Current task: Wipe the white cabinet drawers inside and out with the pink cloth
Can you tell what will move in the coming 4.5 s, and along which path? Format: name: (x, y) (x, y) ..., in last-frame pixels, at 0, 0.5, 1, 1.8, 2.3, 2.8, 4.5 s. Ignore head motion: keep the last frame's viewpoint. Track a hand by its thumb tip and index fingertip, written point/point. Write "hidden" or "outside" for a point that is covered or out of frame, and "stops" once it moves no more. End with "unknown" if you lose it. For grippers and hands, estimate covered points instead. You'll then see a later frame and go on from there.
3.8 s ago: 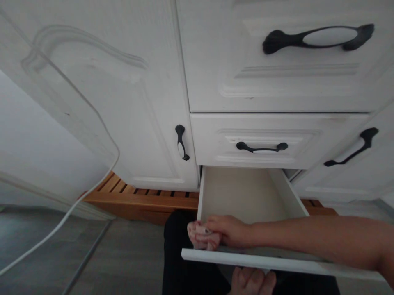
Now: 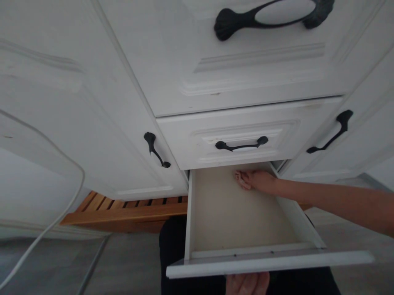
pink patterned cloth: (244, 179) (250, 219) hidden hidden hidden outside (192, 180)
white drawer with black handle: (249, 225) (245, 226) (241, 226) (240, 222) (242, 223) (242, 204) (234, 179)
left hand: (262, 283)/(266, 276) (259, 279)/(266, 274) (259, 282)/(266, 275) (259, 278)/(264, 272) (257, 276)/(261, 272) (241, 235)/(250, 226) (231, 265)/(233, 255)
right hand: (250, 181)/(242, 178) (251, 227)/(244, 216) unknown

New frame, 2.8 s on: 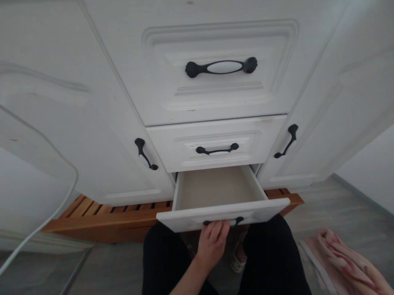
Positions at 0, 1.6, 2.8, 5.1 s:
pink patterned cloth: (336, 262) (177, 182) (237, 202) (250, 216)
white drawer with black handle: (220, 203) (216, 182) stops
left hand: (220, 232)/(228, 223) (215, 269)/(218, 259) (216, 264)/(215, 260) unknown
right hand: (330, 255)/(327, 239) (174, 190)/(160, 183) (237, 209)/(227, 198) (250, 216)/(245, 205)

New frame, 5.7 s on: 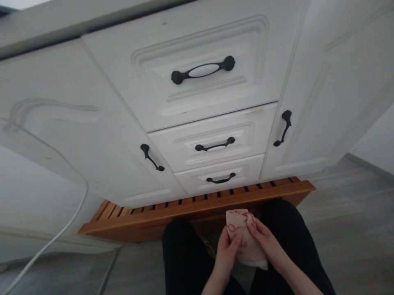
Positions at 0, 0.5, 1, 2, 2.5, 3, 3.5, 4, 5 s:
pink patterned cloth: (245, 235) (238, 232) (232, 237) (226, 247) (227, 249) (223, 234) (246, 254) (246, 257) (235, 237)
left hand: (237, 233)/(237, 225) (232, 233)/(232, 229) (214, 232)/(220, 231) (211, 229)/(220, 229) (213, 234)/(223, 235) (215, 231)/(218, 224) (220, 267)/(221, 228) (234, 251)/(235, 233) (217, 234)/(220, 228)
right hand: (248, 222)/(242, 215) (245, 228)/(245, 226) (226, 265)/(221, 256) (229, 246)/(233, 251) (228, 238)/(233, 243) (243, 242)/(237, 242) (236, 211)/(238, 221) (239, 211)/(238, 207) (256, 232)/(245, 211)

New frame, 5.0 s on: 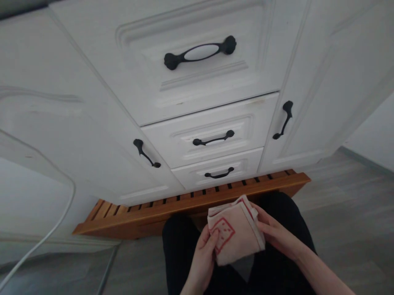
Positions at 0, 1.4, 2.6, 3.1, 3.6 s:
pink patterned cloth: (236, 231) (225, 234) (234, 250) (241, 237) (241, 221)
left hand: (218, 229)/(220, 222) (225, 252)/(217, 224) (214, 230)/(220, 229) (223, 240)/(225, 227) (227, 230)/(226, 222)
right hand: (257, 225)/(245, 205) (248, 230)/(242, 217) (252, 216)/(230, 232) (251, 237)/(239, 226) (260, 214)/(248, 215)

